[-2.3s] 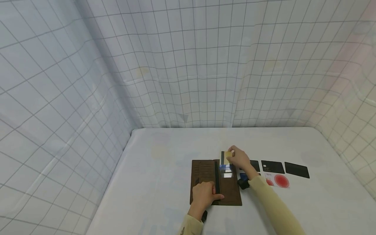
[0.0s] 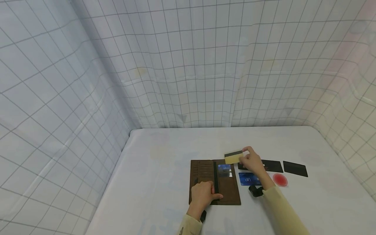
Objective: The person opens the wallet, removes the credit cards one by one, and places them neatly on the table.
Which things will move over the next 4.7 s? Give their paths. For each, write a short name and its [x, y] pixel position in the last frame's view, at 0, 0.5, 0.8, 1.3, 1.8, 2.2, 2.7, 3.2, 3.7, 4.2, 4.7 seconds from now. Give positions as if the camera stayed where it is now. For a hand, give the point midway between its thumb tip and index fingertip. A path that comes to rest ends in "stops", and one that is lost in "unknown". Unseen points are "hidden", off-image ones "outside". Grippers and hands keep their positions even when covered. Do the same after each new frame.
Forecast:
yellow card with black stripe: [234, 157] [237, 158] [244, 159] [275, 162] [300, 171] [306, 179] [306, 182] stops
right hand: [235, 154] [237, 156] [245, 155] [278, 159] [304, 170] [310, 178] [312, 182] [310, 183] [311, 185] unknown

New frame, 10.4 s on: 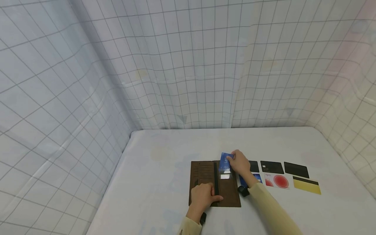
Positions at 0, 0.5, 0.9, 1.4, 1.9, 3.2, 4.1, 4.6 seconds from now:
blue VIP card: [226, 163] [229, 158] [231, 158] [234, 159] [235, 160] [236, 160] [237, 161] [241, 159]
right hand: [224, 156] [228, 153] [230, 153] [235, 156] [235, 155] [236, 156] [237, 158] [243, 157]

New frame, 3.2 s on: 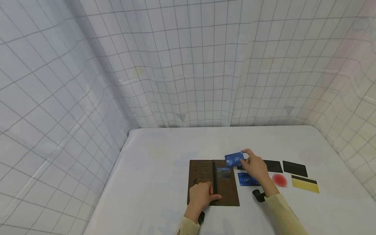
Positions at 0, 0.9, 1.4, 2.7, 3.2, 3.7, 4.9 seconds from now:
blue VIP card: [235, 159] [236, 160] [240, 158] [252, 196] stops
right hand: [235, 155] [236, 157] [242, 156] [253, 193] [252, 194] [252, 197] [249, 197]

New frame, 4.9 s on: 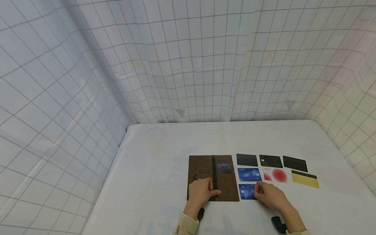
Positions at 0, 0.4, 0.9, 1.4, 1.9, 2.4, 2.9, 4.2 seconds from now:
right hand: [249, 193] [246, 192] [230, 179] [220, 175] [218, 169] [219, 168] [220, 168] [220, 163]

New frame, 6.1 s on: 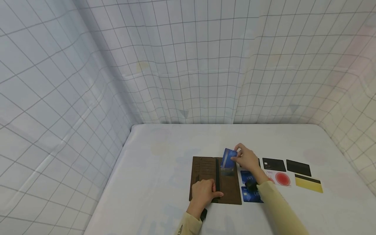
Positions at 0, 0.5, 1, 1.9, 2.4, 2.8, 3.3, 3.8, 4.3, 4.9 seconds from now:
blue card with silver stripe: [230, 159] [231, 158] [232, 158] [233, 158] [235, 160] [236, 160] [240, 160] [248, 162] [273, 168] [286, 195]
right hand: [227, 155] [230, 154] [233, 156] [233, 155] [237, 159] [239, 160] [242, 160] [252, 164] [279, 170] [292, 195]

